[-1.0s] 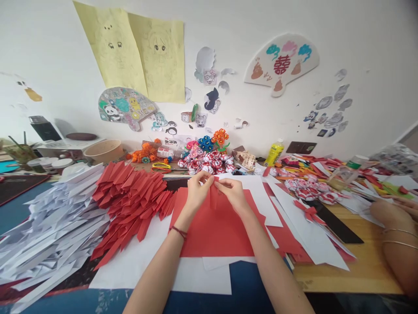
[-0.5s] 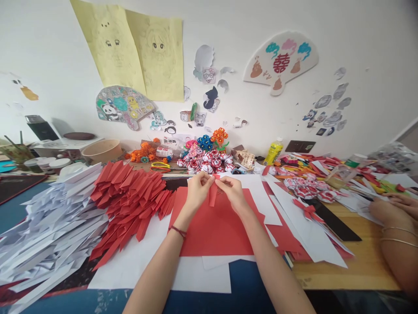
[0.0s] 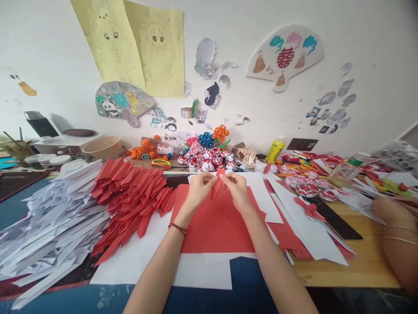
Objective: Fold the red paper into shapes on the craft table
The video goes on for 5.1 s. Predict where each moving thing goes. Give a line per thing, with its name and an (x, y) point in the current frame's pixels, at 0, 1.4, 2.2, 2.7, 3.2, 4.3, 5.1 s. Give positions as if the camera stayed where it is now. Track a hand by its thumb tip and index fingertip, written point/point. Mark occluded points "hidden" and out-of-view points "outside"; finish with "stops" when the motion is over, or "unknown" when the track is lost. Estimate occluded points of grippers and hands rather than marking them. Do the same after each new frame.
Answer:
small folded red paper piece: (217, 183) (225, 176) (221, 179) (218, 179) (217, 180) (219, 183) (220, 186)
left hand: (218, 177)/(215, 182) (219, 179)/(217, 188) (217, 178)/(218, 182) (213, 178)/(212, 182) (211, 175)/(210, 173) (214, 174)/(213, 176) (214, 174)/(213, 176)
right hand: (221, 176)/(223, 182) (232, 169)/(231, 177) (225, 174)/(225, 180) (217, 181)/(218, 185) (214, 180)/(215, 186) (215, 181)/(215, 185) (216, 179)/(217, 188)

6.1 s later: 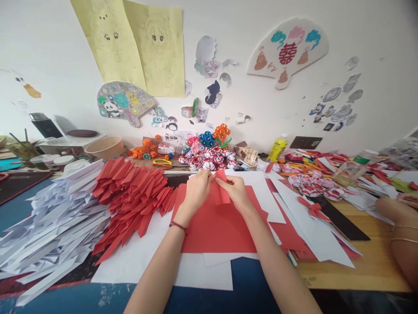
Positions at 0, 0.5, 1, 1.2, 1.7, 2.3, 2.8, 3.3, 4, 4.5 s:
small folded red paper piece: (221, 185) (221, 179) (224, 176) (224, 170) (222, 171) (225, 167) (219, 168) stops
left hand: (213, 175)/(211, 180) (213, 174)/(214, 175) (219, 185)/(214, 189) (219, 181)/(213, 187) (216, 183)/(212, 189) (217, 184)/(225, 178) (216, 182)/(218, 182) (216, 178)/(216, 177) (218, 178)/(210, 171) (218, 177)/(213, 176)
right hand: (218, 179)/(221, 187) (218, 180)/(216, 180) (229, 173)/(230, 169) (222, 176)/(221, 175) (218, 179)/(225, 187) (226, 175)/(227, 183) (224, 176)/(223, 182) (221, 178)/(221, 181) (219, 180)/(217, 183) (219, 180)/(217, 181)

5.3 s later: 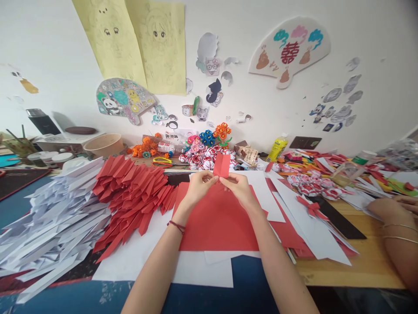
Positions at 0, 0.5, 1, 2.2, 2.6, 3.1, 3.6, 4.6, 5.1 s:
small folded red paper piece: (221, 166) (224, 166) (226, 166) (226, 167) (225, 168) (225, 170) (215, 179) stops
left hand: (220, 177)/(217, 182) (220, 178)/(216, 182) (217, 174)/(217, 180) (220, 181)/(217, 187) (216, 176)/(216, 181) (219, 178)/(217, 187) (209, 171)/(209, 174) (211, 171)/(211, 177) (213, 170)/(214, 174)
right hand: (222, 178)/(219, 179) (221, 178)/(220, 179) (222, 178)/(219, 178) (223, 176)/(221, 178) (221, 178)/(219, 179) (221, 176)/(222, 182) (211, 185)/(213, 187) (214, 178)/(218, 187) (216, 178)/(216, 184)

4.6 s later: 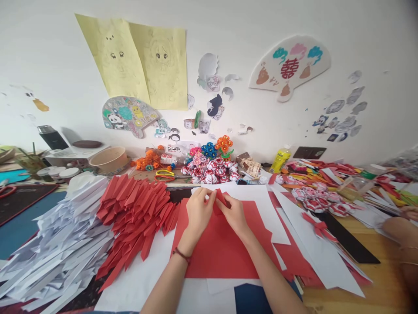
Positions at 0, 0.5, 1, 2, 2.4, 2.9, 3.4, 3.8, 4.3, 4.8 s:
small folded red paper piece: (219, 200) (220, 200) (221, 202) (222, 203) (220, 205) (222, 207) (222, 207) (221, 204) (221, 189) (221, 188)
left hand: (213, 192)/(213, 197) (216, 192)/(216, 194) (216, 193)/(216, 195) (215, 193)/(215, 195) (214, 194)/(214, 198) (216, 195)/(217, 199) (216, 194)/(214, 200) (216, 195)/(216, 197) (211, 190)/(209, 193) (223, 201)/(223, 204)
right hand: (217, 199)/(221, 207) (218, 199)/(218, 204) (217, 200)/(217, 205) (218, 199)/(226, 211) (217, 200)/(218, 204) (220, 199)/(220, 202) (221, 199)/(219, 199) (219, 199)/(217, 199) (223, 199)/(223, 192) (230, 195)/(228, 189)

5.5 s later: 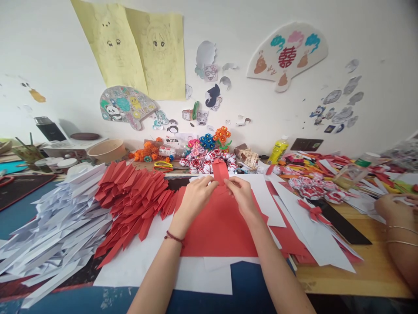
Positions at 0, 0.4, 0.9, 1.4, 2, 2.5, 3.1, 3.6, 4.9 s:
small folded red paper piece: (221, 172) (217, 171) (221, 172) (222, 173) (225, 174) (225, 176) (225, 174) (227, 177) (215, 196)
left hand: (213, 186)/(219, 185) (213, 182)/(216, 182) (215, 180)/(215, 183) (215, 181)/(214, 185) (217, 183)/(216, 188) (215, 179)/(215, 185) (217, 182)/(216, 188) (215, 181)/(214, 184) (204, 194)/(204, 193)
right hand: (226, 178)/(225, 185) (223, 180)/(219, 185) (219, 183)/(216, 183) (218, 184)/(216, 184) (219, 185)/(220, 188) (219, 185)/(219, 187) (219, 183)/(221, 187) (218, 185)/(217, 185) (222, 195)/(224, 194)

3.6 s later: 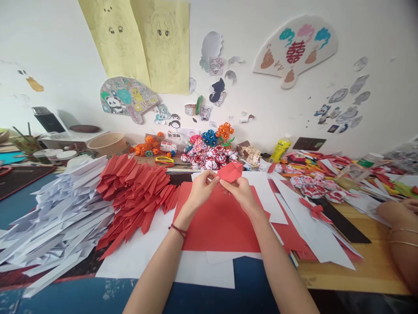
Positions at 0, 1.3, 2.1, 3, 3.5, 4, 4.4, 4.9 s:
small folded red paper piece: (231, 173) (217, 192) (217, 196) (216, 201) stops
left hand: (219, 177)/(217, 180) (206, 190)/(206, 189) (209, 201)/(208, 196) (206, 198)/(209, 198) (206, 197)/(210, 201) (210, 201)/(211, 203) (212, 204)/(210, 206) (212, 204)/(209, 206)
right hand: (222, 180)/(220, 181) (225, 191)/(226, 190) (223, 199)/(222, 196) (226, 197)/(222, 198) (228, 196)/(224, 201) (229, 198)/(224, 203) (231, 200)/(224, 205) (234, 203)/(226, 206)

